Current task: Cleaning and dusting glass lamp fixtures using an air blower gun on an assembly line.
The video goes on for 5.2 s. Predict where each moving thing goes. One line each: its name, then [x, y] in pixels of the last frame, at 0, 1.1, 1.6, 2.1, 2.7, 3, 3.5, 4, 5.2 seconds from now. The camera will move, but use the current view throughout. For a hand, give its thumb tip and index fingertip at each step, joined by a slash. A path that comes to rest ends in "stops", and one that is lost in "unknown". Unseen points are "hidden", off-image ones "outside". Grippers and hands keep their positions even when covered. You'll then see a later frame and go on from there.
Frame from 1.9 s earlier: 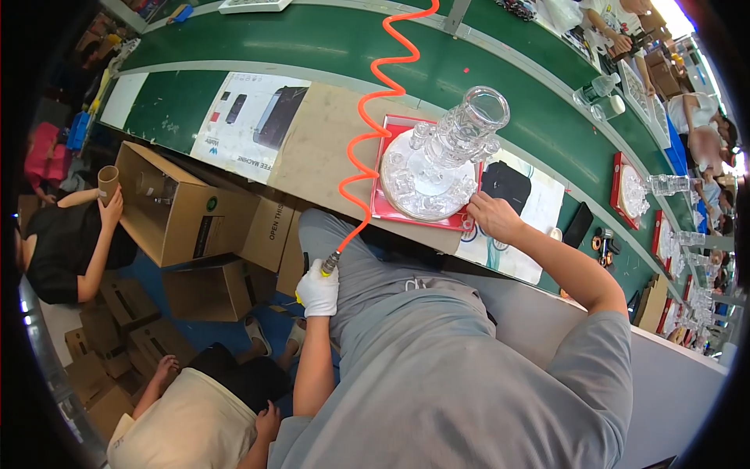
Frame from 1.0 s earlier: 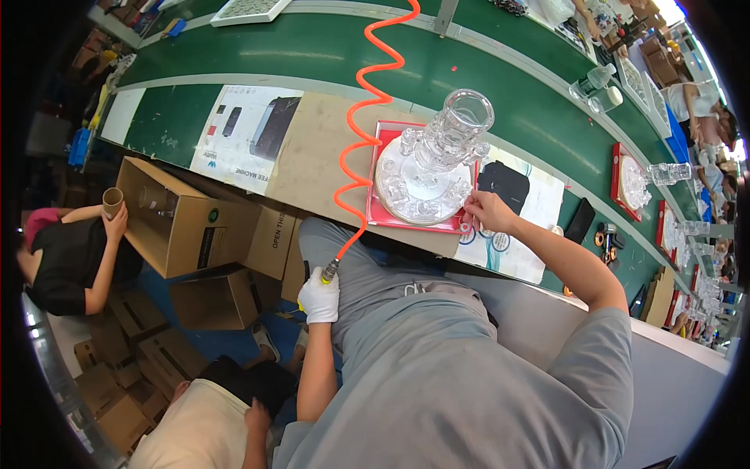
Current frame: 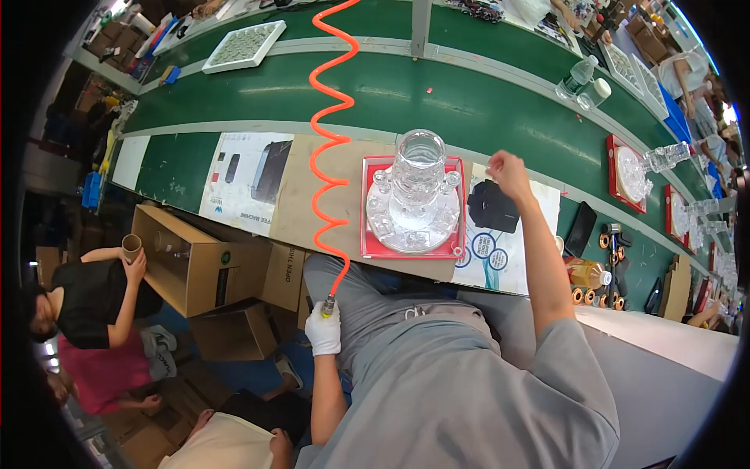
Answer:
yellow air blow gun with orange coiled hose: [325, 314] [442, 322] [440, 259] [467, 261] hidden hidden hidden hidden [495, 256]
left hand: [334, 302]/[329, 308] [463, 311]/[452, 291] [450, 282]/[429, 266] [449, 237]/[431, 214] [464, 148]/[462, 140] [455, 148]/[439, 122] [450, 170]/[438, 147] [462, 175]/[456, 152] [352, 251]/[341, 241]
right hand: [490, 168]/[494, 163] [488, 220]/[467, 234] [451, 231]/[437, 207] [483, 221]/[474, 202] [461, 172]/[468, 156] [448, 160]/[468, 147] [433, 153]/[455, 141] [439, 146]/[463, 133] [519, 207]/[510, 190]

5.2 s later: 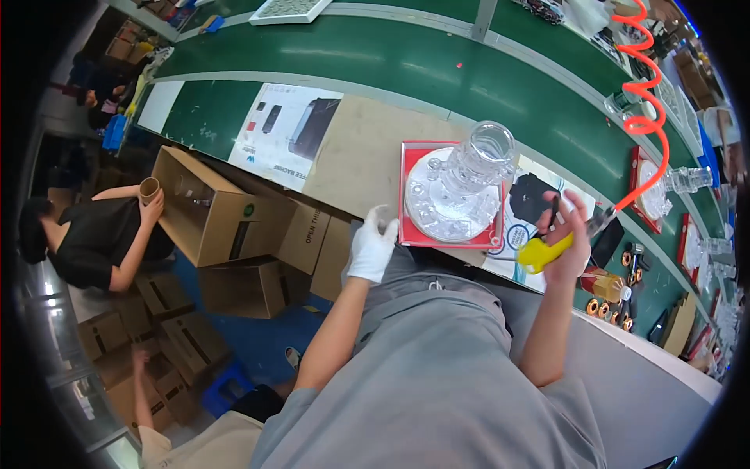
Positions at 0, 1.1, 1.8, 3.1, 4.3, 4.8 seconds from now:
yellow air blow gun with orange coiled hose: [543, 252] [532, 256] [522, 183] [557, 234] [523, 212] [512, 210]
glass lamp fixture on red tray: [457, 190] [444, 209] [449, 224] [415, 179] [235, 115] [235, 115]
left hand: [398, 221]/[386, 210] [394, 244]/[392, 219] [396, 258]/[390, 230] [394, 230]/[388, 226] [384, 243]/[381, 233] [380, 239]/[366, 238]
right hand: [575, 210]/[567, 192] [568, 224]/[564, 216] [550, 147]/[546, 141] [584, 202]/[579, 196] [537, 182]/[536, 173] [518, 181]/[516, 178]

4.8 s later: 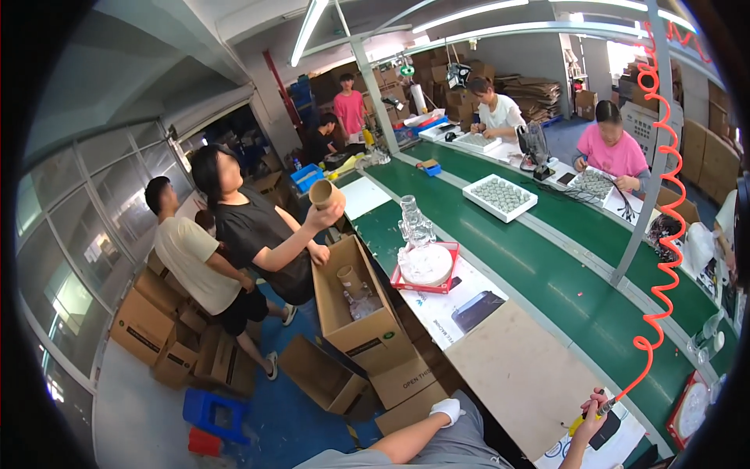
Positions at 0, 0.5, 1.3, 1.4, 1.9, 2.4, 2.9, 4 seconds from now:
yellow air blow gun with orange coiled hose: [579, 423] [580, 423] [579, 423] [579, 425] [517, 427] [482, 409] [480, 418] [481, 417]
left hand: [468, 411]/[457, 405] [473, 398]/[467, 398] [472, 437]/[469, 431] [472, 438]/[468, 432] [508, 449]/[518, 411] [480, 423]/[476, 402] [471, 427]/[469, 409] [476, 425]/[472, 406]
right hand: [594, 403]/[594, 399] [595, 401]/[593, 399] [593, 401]/[591, 401] [592, 402]/[590, 401] [524, 405]/[529, 394] [490, 440]/[487, 438] [486, 465]/[488, 468] [515, 468]/outside

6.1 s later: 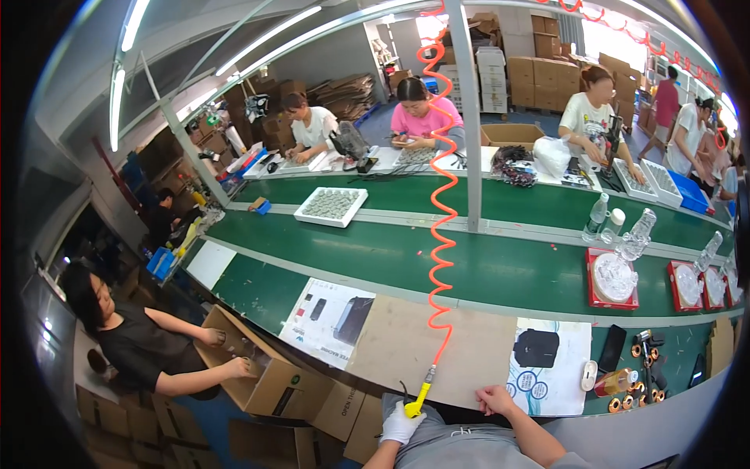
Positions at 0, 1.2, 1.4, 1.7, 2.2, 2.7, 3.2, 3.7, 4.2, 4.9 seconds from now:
yellow air blow gun with orange coiled hose: [416, 403] [402, 385] [404, 381] [429, 389] [421, 377] [411, 372] [455, 387] [409, 377] [386, 372] [394, 365]
left hand: [426, 414]/[404, 407] [397, 407]/[391, 402] [399, 405]/[393, 402] [418, 410]/[419, 412] [417, 400]/[422, 407] [401, 398]/[408, 403] [430, 414]/[434, 420] [416, 410]/[418, 415] [397, 405]/[400, 409] [387, 400]/[389, 406]

